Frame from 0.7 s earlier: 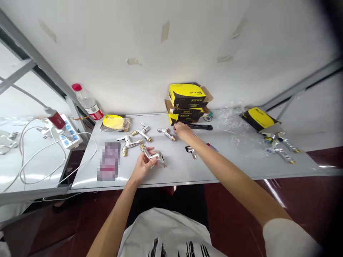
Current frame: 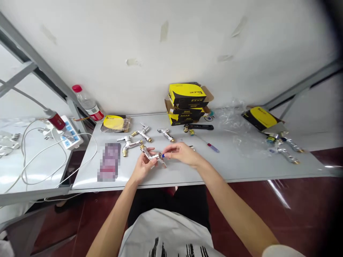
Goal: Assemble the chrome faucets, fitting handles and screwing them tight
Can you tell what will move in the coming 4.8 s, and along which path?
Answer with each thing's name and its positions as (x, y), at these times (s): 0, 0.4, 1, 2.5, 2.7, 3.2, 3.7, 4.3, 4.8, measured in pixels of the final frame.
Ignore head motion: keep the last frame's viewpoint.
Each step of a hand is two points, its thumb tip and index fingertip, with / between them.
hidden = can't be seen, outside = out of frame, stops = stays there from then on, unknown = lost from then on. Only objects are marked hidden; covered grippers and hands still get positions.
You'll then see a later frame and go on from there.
left hand: (157, 158)/(155, 150) (157, 159)/(155, 150) (158, 156)/(153, 151) (169, 126)/(171, 125) (169, 125)/(171, 124) (169, 130)/(173, 126) (170, 126)/(169, 123) (172, 124)/(170, 124) (164, 123)/(166, 123)
right hand: (164, 156)/(163, 154) (160, 158)/(162, 155) (163, 152)/(165, 153) (174, 123)/(175, 120) (174, 123)/(175, 120) (182, 121)/(179, 119) (212, 146)/(208, 145) stops

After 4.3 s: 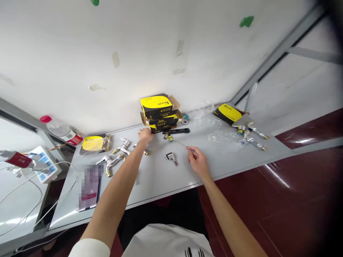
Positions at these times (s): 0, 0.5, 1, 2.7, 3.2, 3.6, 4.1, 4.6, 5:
left hand: (152, 134)/(151, 134) (143, 135)/(145, 134) (133, 137)/(135, 135) unknown

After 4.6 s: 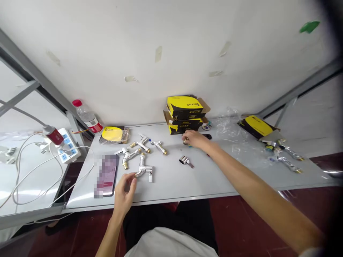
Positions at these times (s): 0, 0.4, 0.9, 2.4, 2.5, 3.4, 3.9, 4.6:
brass faucet nozzle: (185, 141) (185, 142) (184, 141) (144, 176) (146, 174) (153, 178) (154, 178) (148, 177)
black rubber washer: hidden hidden hidden (178, 142) (174, 141) (157, 176) (156, 177) (149, 176)
left hand: (135, 179)/(136, 175) (135, 180)/(136, 176) (137, 174)/(138, 171) (147, 179)/(146, 171) (148, 178)/(148, 170) (157, 181)/(156, 175) (157, 182)/(156, 175) (149, 180)/(149, 172)
right hand: (186, 142)/(183, 142) (186, 143)/(184, 143) (182, 140)/(181, 139) (178, 142)/(179, 141) (174, 143)/(175, 142) (156, 177)/(156, 173) (157, 176)/(157, 172) (157, 162)/(157, 158)

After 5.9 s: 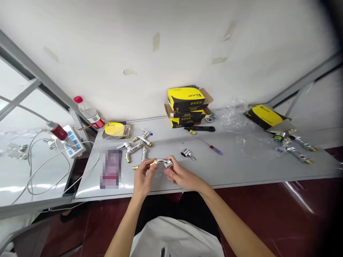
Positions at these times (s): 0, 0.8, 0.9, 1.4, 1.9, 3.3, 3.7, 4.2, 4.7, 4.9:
chrome faucet body: (166, 163) (167, 163) (167, 163) (167, 167) (168, 169) (166, 154) (168, 153) stops
chrome lever handle: (186, 153) (186, 153) (186, 153) (186, 153) (186, 153) (188, 155) (204, 153) (205, 150) (184, 162) (180, 165)
yellow and black valve cartridge: (192, 132) (192, 132) (192, 132) (192, 132) (192, 132) (192, 132) (192, 132) (186, 143) (176, 159) (172, 162)
brass faucet nozzle: (155, 163) (155, 163) (156, 163) hidden hidden (157, 152) stops
left hand: (156, 165)/(156, 160) (158, 164)/(158, 160) (159, 166)/(157, 156) (158, 164)/(160, 171) (159, 168)/(162, 178) (148, 166)/(147, 164) (174, 150)/(176, 146) (190, 134)/(194, 133) (175, 160)/(172, 156) (175, 161)/(173, 159)
right hand: (164, 169)/(164, 166) (166, 169)/(164, 165) (166, 169)/(164, 165) (166, 173)/(164, 168) (168, 175)/(167, 170) (186, 157)/(184, 153) (197, 156)/(197, 150) (208, 151)/(204, 146) (188, 164)/(182, 158) (186, 168)/(178, 159)

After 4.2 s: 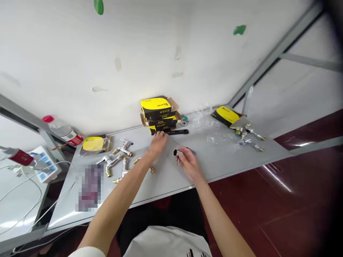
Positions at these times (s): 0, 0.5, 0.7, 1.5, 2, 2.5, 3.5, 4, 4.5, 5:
chrome faucet body: (151, 168) (151, 168) (151, 168) (144, 154) (144, 155) (144, 154) (147, 162) (144, 165) stops
chrome lever handle: (177, 153) (156, 168) (153, 172) (165, 157) (167, 165) (168, 162) (152, 161) (149, 164) stops
yellow and black valve cartridge: (162, 149) (152, 167) (149, 169) (159, 170) (162, 169) (162, 164) hidden hidden hidden hidden
brass faucet nozzle: (136, 161) (136, 161) (136, 161) (136, 161) (136, 161) (138, 149) (139, 157) (135, 159) stops
left hand: (165, 140)/(170, 138) (150, 167)/(149, 164) (150, 169)/(150, 167) (150, 158)/(145, 159) (161, 171)/(160, 168) (151, 158)/(148, 153) (146, 168)/(147, 163) (143, 166)/(144, 165) stops
right hand: (180, 154)/(178, 149) (161, 169)/(157, 164) (160, 174)/(153, 166) (167, 159)/(167, 155) (167, 167)/(166, 163) (168, 163)/(166, 161) (151, 165)/(155, 158) (153, 166)/(152, 160) (153, 165)/(151, 160) (153, 164)/(152, 156)

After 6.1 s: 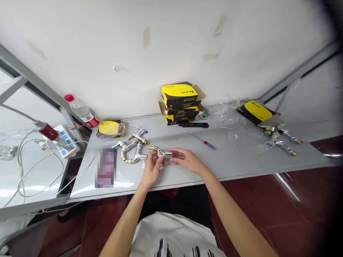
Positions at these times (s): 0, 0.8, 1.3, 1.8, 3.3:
chrome faucet body: (160, 153) (160, 153) (159, 153) (154, 152) (153, 156)
chrome lever handle: (168, 155) (168, 154) (166, 153) (160, 150) (157, 154)
small screw: (176, 138) (176, 138) (176, 138) (175, 137) (159, 154)
left hand: (162, 156)/(159, 154) (161, 158)/(159, 155) (161, 157)/(158, 154) (157, 154)/(157, 151) (155, 156)/(157, 156)
right hand: (169, 158)/(167, 152) (166, 156)/(167, 153) (165, 152)/(166, 154) (176, 138)/(175, 139) (159, 156)/(161, 154)

